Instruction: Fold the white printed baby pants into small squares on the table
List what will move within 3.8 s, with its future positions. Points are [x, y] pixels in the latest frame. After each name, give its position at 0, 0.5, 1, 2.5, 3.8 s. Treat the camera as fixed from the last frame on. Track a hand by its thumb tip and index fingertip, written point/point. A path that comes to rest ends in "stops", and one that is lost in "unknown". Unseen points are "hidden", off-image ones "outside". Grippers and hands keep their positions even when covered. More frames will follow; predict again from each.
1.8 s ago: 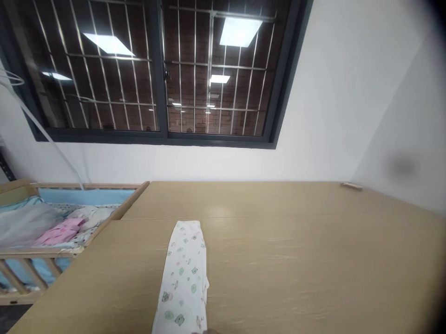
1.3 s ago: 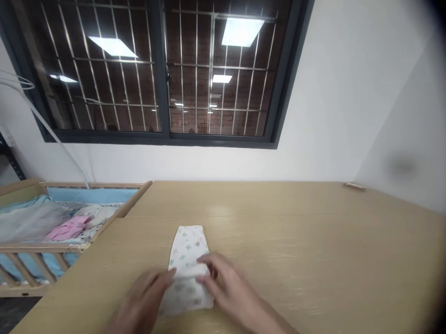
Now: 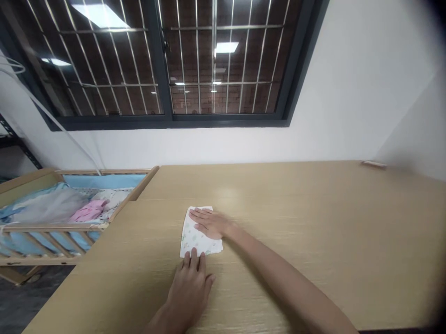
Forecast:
white printed baby pants: [200, 233] [200, 232] [199, 222] [200, 217] [206, 218]
left hand: [207, 275]/[204, 254] [183, 253]/[187, 255] [185, 213]/[185, 217] [198, 230]/[194, 215] [221, 245]/[218, 231]
right hand: [195, 224]/[188, 214] [211, 258]/[205, 235] [214, 214]/[209, 212] [211, 229]/[205, 210] [200, 231]/[189, 226]

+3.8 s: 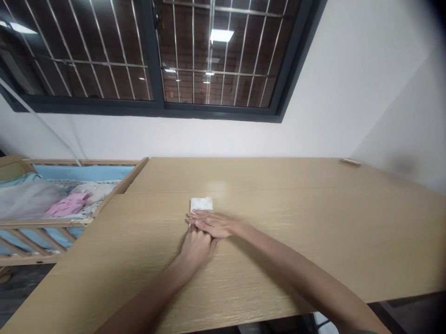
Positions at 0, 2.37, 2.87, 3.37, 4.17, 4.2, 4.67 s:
white printed baby pants: [201, 211] outside outside outside [206, 248] stops
right hand: [195, 224]/[183, 219] outside outside [293, 329]/[267, 301] [227, 194]/[222, 191] [227, 194]/[222, 191] [222, 195]/[223, 196]

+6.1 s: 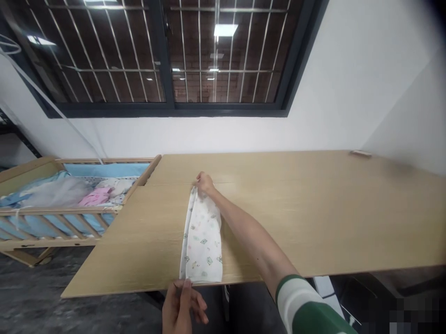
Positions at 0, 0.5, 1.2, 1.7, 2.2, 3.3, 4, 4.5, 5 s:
white printed baby pants: [203, 236] [200, 236] [200, 236] [200, 236] [209, 243] [205, 217] [205, 217] [209, 216] [210, 209]
right hand: [198, 184]/[197, 179] [170, 218]/[167, 205] [198, 203]/[192, 195] [203, 229]/[198, 224] [230, 290]/[216, 284] [192, 237]/[180, 227] [201, 206]/[197, 196] [225, 233]/[223, 232] [225, 197]/[221, 199]

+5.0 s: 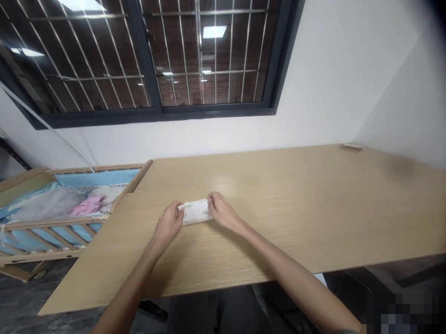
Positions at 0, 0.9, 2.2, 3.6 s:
white printed baby pants: [196, 212] [197, 209] [199, 200] [197, 207]
left hand: [182, 209]/[184, 206] [196, 214]/[188, 200] [193, 208]/[187, 197] [209, 225]/[208, 212]
right hand: [210, 199]/[207, 201] [202, 207]/[200, 197] [203, 187]/[209, 178] [195, 195]/[193, 188]

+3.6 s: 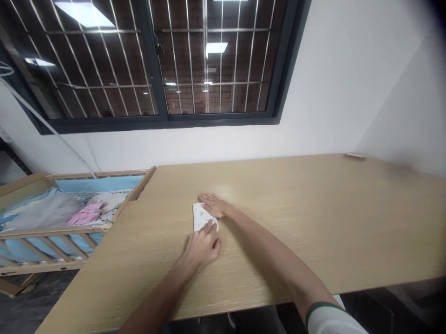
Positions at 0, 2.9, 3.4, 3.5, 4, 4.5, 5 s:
white printed baby pants: [204, 217] outside outside outside [223, 276] [221, 257] [220, 248]
right hand: [201, 204]/[198, 196] outside outside outside [252, 209]/[247, 208] [234, 200]/[232, 199] [230, 196]/[232, 196]

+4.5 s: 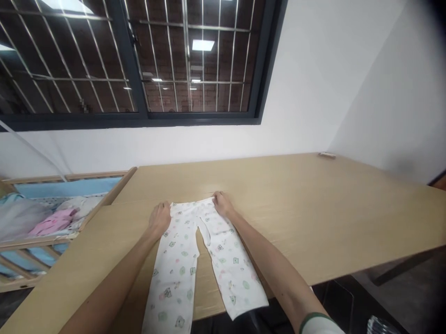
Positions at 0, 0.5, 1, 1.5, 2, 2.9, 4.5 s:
white printed baby pants: [201, 258] [199, 249] [196, 248] [191, 248] [176, 254] [172, 251] [177, 252]
left hand: [167, 209]/[168, 209] [196, 211]/[194, 211] [258, 284]/[247, 279] [225, 272]/[227, 296] [157, 297]/[155, 326] [176, 318]/[172, 293] [154, 331]/[171, 311]
right hand: [215, 200]/[213, 198] [211, 196]/[213, 196] [212, 196]/[213, 194] [209, 193]/[212, 189] [182, 191]/[182, 184] [150, 282]/[140, 260] [189, 327]/[181, 307]

